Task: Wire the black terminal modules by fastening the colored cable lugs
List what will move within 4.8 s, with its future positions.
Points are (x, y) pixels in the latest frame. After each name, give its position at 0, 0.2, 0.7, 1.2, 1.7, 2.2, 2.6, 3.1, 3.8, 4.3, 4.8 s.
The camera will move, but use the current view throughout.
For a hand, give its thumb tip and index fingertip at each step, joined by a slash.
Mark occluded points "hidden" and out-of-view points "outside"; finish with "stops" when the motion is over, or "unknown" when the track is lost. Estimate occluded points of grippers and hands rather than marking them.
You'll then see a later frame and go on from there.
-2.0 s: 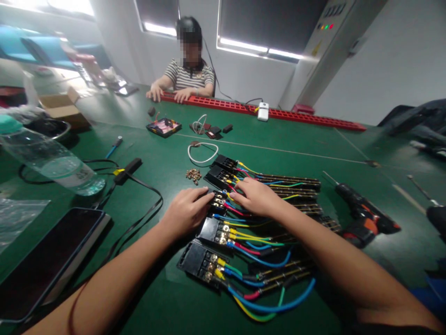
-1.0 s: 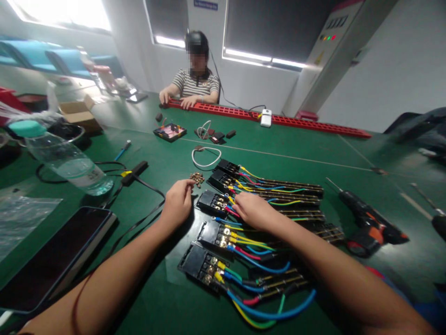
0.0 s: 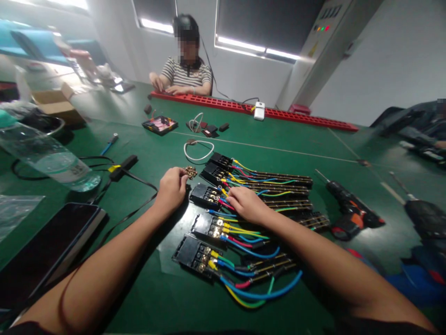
left hand: (187, 176)/(187, 176) (190, 175)/(192, 172) (212, 185)/(214, 182) (210, 187)/(214, 185) (211, 187)/(215, 186) (211, 188)/(215, 186) (210, 188)/(215, 186) (212, 192)/(216, 190) (208, 191)/(214, 189) (213, 194)/(216, 192) (213, 195)/(217, 193)
right hand: (228, 197)/(230, 202) (227, 197)/(230, 204) (226, 196)/(229, 203) (228, 198)/(227, 203) (227, 199)/(227, 203) (228, 197)/(230, 198) (225, 204)/(228, 205) (225, 205)/(227, 207) (224, 205)/(227, 208) (223, 204)/(226, 207) (220, 203)/(225, 207)

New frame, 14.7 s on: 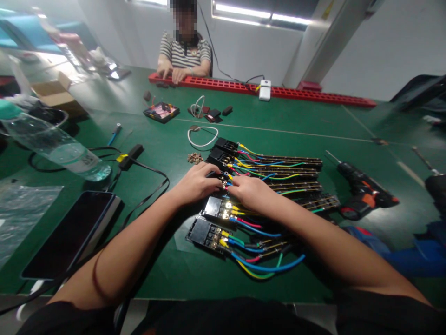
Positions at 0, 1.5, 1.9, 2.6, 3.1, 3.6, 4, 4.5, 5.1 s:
blue cable with lug: hidden (234, 194) (233, 194) (226, 185) (227, 182) stops
right hand: (233, 191)/(231, 191) (245, 179)/(247, 179) (235, 184)/(239, 183) (230, 188)/(227, 190) (232, 190)/(228, 189) stops

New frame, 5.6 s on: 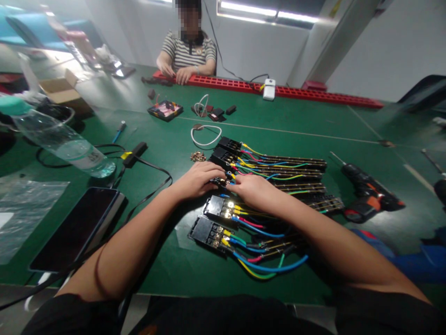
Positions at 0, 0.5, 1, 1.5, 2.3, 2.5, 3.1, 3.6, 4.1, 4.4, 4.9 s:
left hand: (220, 186)/(225, 179) (220, 188)/(224, 177) (222, 189)/(224, 176) (222, 189)/(225, 178) (221, 188)/(223, 175) (221, 188)/(222, 175) (218, 179)/(219, 166) (194, 164)/(197, 154) (198, 166)/(205, 159) (202, 168)/(205, 167) (199, 165)/(195, 148)
right hand: (236, 190)/(231, 190) (236, 188)/(226, 189) (237, 190)/(228, 191) (239, 191)/(238, 196) (237, 189)/(238, 188) (238, 189)/(240, 187) (239, 186)/(241, 183) (240, 184)/(244, 181) stops

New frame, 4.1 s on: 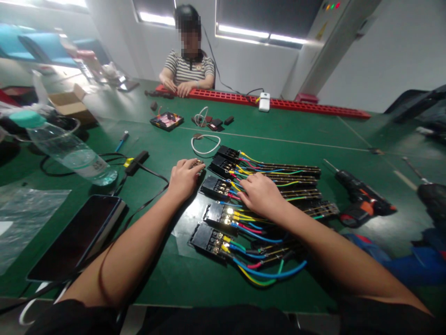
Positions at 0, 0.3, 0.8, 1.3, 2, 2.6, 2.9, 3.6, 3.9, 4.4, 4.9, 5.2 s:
pile of small brass screws: (201, 168) (201, 168) (201, 168) (198, 165) (199, 157) hidden hidden hidden hidden hidden hidden (189, 176)
left hand: (198, 174)/(205, 166) (201, 175)/(205, 174) (199, 173)/(195, 157) (202, 161)/(189, 150) (204, 157)/(199, 150) (209, 158)/(207, 156) (202, 159)/(206, 160) (208, 162)/(209, 164) (208, 164)/(209, 167) (202, 170)/(206, 172) (195, 170)/(198, 164) (186, 175)/(193, 168)

